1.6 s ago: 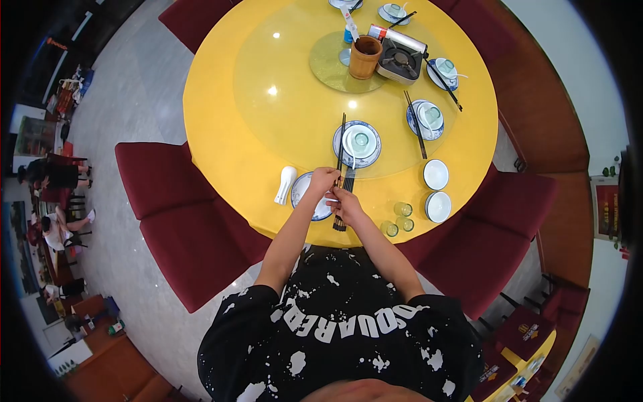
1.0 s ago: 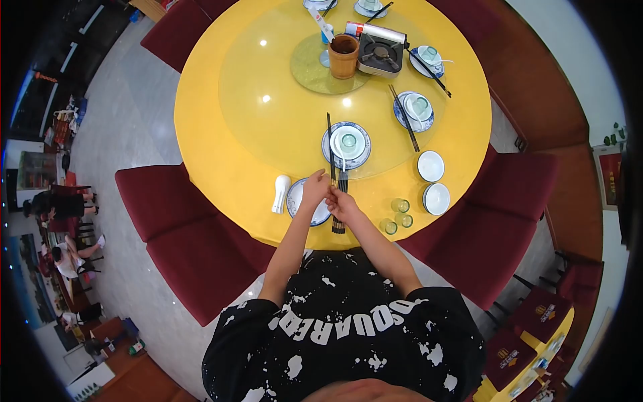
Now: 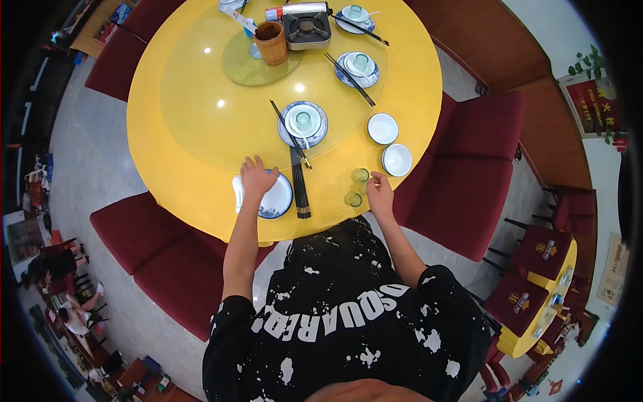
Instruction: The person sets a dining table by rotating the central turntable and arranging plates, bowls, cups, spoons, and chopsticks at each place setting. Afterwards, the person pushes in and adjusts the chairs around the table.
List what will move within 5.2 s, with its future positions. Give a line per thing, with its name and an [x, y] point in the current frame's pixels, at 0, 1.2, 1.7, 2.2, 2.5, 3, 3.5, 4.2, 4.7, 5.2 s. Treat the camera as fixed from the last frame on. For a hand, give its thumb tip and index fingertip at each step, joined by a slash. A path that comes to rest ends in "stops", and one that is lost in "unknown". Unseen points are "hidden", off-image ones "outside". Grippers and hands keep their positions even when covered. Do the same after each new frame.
blue-patterned white plate: [271, 196] [271, 196] [271, 196] [268, 195] [276, 163] [310, 126] stops
small white bowl: [383, 129] [383, 129] [383, 129] [383, 129] [383, 129] [383, 129] [358, 123] [312, 123] stops
small greenish glass cup: [353, 199] [353, 199] [353, 199] [353, 199] [353, 199] [353, 199] [348, 194] [313, 164] [311, 122] [314, 120]
left hand: [274, 169]/[254, 156] [325, 167]/[320, 148] [285, 192]/[267, 184] [263, 207]/[253, 197] [264, 175]/[255, 168] [299, 136]/[282, 128] [355, 195]/[338, 174] [325, 167]/[309, 159] [321, 125]/[306, 116] [293, 181]/[279, 173]
right hand: [369, 181]/[372, 175] [360, 174]/[363, 162] [347, 173]/[346, 161] [283, 189]/[282, 182] [297, 160]/[294, 155] [335, 122]/[340, 116] [351, 138]/[362, 107] [335, 136]/[340, 119] [358, 183]/[362, 165] [330, 189]/[332, 173]

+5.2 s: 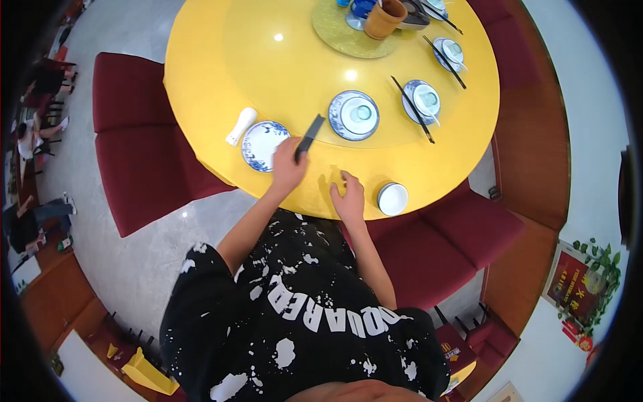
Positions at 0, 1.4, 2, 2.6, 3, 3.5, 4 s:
pair of black chopsticks: hidden [309, 170] [315, 182] [330, 135] [335, 121] [339, 115] [344, 125]
white ceramic spoon: [241, 126] [326, 111] [341, 117] [364, 127] stops
left hand: [304, 153]/[297, 137] [302, 126]/[305, 129] [340, 120]/[342, 130] [314, 135]/[312, 137] [320, 160]/[325, 163] [326, 149]/[330, 152] [310, 127]/[307, 119]
right hand: [332, 185]/[343, 173] [299, 182]/[308, 187] [312, 202]/[319, 202] [324, 152]/[330, 154] [330, 137]/[335, 139] [344, 177]/[344, 174] [359, 184]/[358, 180]

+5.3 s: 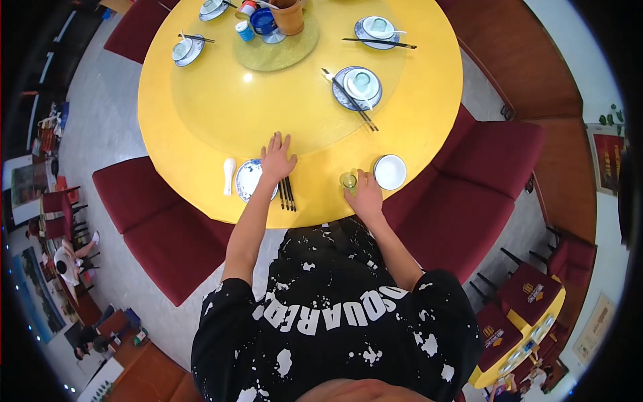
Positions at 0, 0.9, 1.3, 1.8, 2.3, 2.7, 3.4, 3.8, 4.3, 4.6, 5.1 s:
round glass turntable: [285, 55] [264, 74] stops
blue-patterned white plate: [253, 180] [237, 200] [262, 159] [277, 142] stops
small white bowl: [390, 172] [390, 172] [390, 172] [390, 172] [359, 190] [360, 184] [273, 142] stops
small greenish glass cup: [348, 181] [348, 181] [348, 181] [348, 181] [348, 181] [348, 181] [348, 181] [315, 189] [274, 139] stops
white ceramic spoon: [229, 174] [229, 174] [229, 174] [229, 174] [229, 174] [206, 196] [204, 197] [197, 197] [242, 159] [260, 151] [263, 154]
left hand: [294, 156]/[287, 134] [231, 202]/[226, 194] [246, 162]/[245, 154] [259, 153]/[248, 146] [248, 204]/[219, 203] [222, 202]/[207, 202] [210, 207]/[209, 205] [205, 207]/[203, 204] [242, 176]/[241, 171] [260, 158]/[261, 158] [227, 200]/[227, 192]
right hand: [348, 190]/[359, 172] [252, 203]/[258, 192] [275, 161]/[283, 151] [296, 156]/[312, 142] [330, 200]/[347, 176] [337, 198]/[354, 170] [274, 167]/[285, 149] [292, 199]/[301, 183] [266, 150]/[271, 132] [280, 174]/[286, 161] [265, 218]/[273, 212]

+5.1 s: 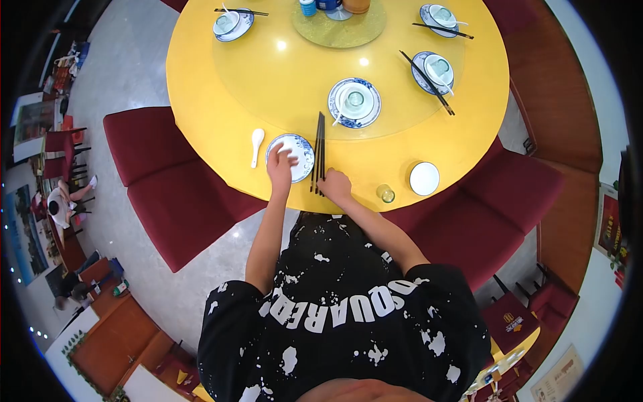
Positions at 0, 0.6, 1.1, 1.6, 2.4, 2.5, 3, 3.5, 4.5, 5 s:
round glass turntable: [339, 39] [339, 39] [339, 39] [339, 39] [339, 39] [339, 39] [339, 39] [339, 39] [332, 37] [316, 62]
pair of black chopsticks: [323, 151] [323, 148] [320, 183] [326, 177] [347, 146] [353, 140] [386, 102] [377, 99] [370, 116] [370, 116]
left hand: [284, 152]/[283, 143] [264, 196]/[264, 188] [290, 184]/[295, 181] [330, 182]/[337, 188] [346, 148]/[354, 152] [353, 142]/[361, 146] [333, 136]/[335, 133] [304, 174]/[308, 172] [300, 125]/[279, 112] [296, 154]/[285, 137]
right hand: [320, 182]/[329, 178] [327, 180]/[337, 172] [326, 199]/[329, 200] [329, 206]/[331, 206] [356, 177]/[347, 181] [362, 172]/[353, 173] [386, 133]/[378, 132] [381, 126]/[383, 118] [391, 181]/[391, 178] [355, 203]/[364, 190]

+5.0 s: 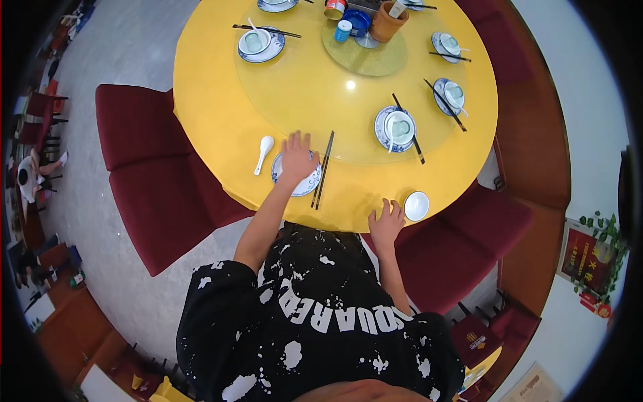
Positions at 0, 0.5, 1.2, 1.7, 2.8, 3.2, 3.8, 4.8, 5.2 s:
round glass turntable: [354, 64] [318, 85] stops
pair of black chopsticks: [323, 170] [323, 170] [323, 170] [323, 170] [278, 188] [276, 194] [276, 194] [276, 194] [277, 183]
blue-patterned white plate: [297, 174] [285, 181] [322, 169] [342, 157] [353, 150] stops
small white bowl: [416, 206] [416, 206] [416, 206] [416, 206] [345, 200] [361, 169] [356, 151] stops
small greenish glass cup: [398, 207] [398, 207] [398, 207] [398, 207] [398, 207] [398, 207] [398, 207] [359, 154] [360, 153]
white ceramic spoon: [263, 153] [263, 153] [263, 153] [263, 153] [263, 153] [227, 186] [245, 197] [351, 158] [348, 160]
left hand: [316, 153]/[306, 133] [263, 183]/[262, 177] [300, 170]/[300, 165] [318, 160]/[318, 157] [279, 214]/[270, 205] [229, 199]/[220, 195] [245, 211]/[246, 213] [344, 165]/[346, 169] [274, 204]/[264, 200]
right hand: [373, 212]/[385, 199] [314, 201]/[319, 193] [347, 176]/[345, 173] [367, 161]/[370, 157] [357, 198]/[356, 194] [372, 174]/[370, 168] [346, 201]/[359, 192] [356, 162]/[367, 148] [315, 220]/[316, 216]

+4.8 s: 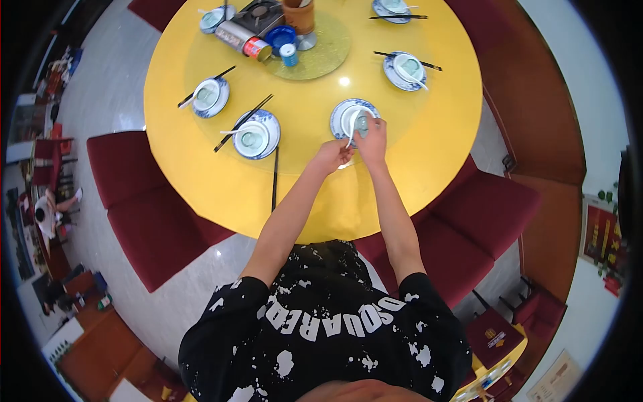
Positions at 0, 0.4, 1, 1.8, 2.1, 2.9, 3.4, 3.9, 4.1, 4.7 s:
pair of black chopsticks: [275, 180] [276, 172] [284, 197] [388, 123] [373, 120] [335, 137] [340, 126] [341, 127] [343, 131] [340, 133]
left hand: [346, 138]/[349, 142] [274, 194]/[263, 192] [280, 224]/[275, 224] [321, 199]/[323, 198] [282, 230]/[284, 228] [267, 241]/[269, 241] [267, 241]/[270, 240] [266, 242]/[269, 242] [274, 226]/[269, 227] [334, 129]/[332, 126]
right hand: [358, 131]/[368, 114] [322, 207]/[323, 203] [284, 227]/[288, 220] [393, 155]/[387, 155] [386, 145]/[379, 147] [347, 167]/[341, 168] [353, 157]/[349, 157] [356, 163]/[358, 159] [373, 161]/[377, 156] [376, 139]/[378, 134]

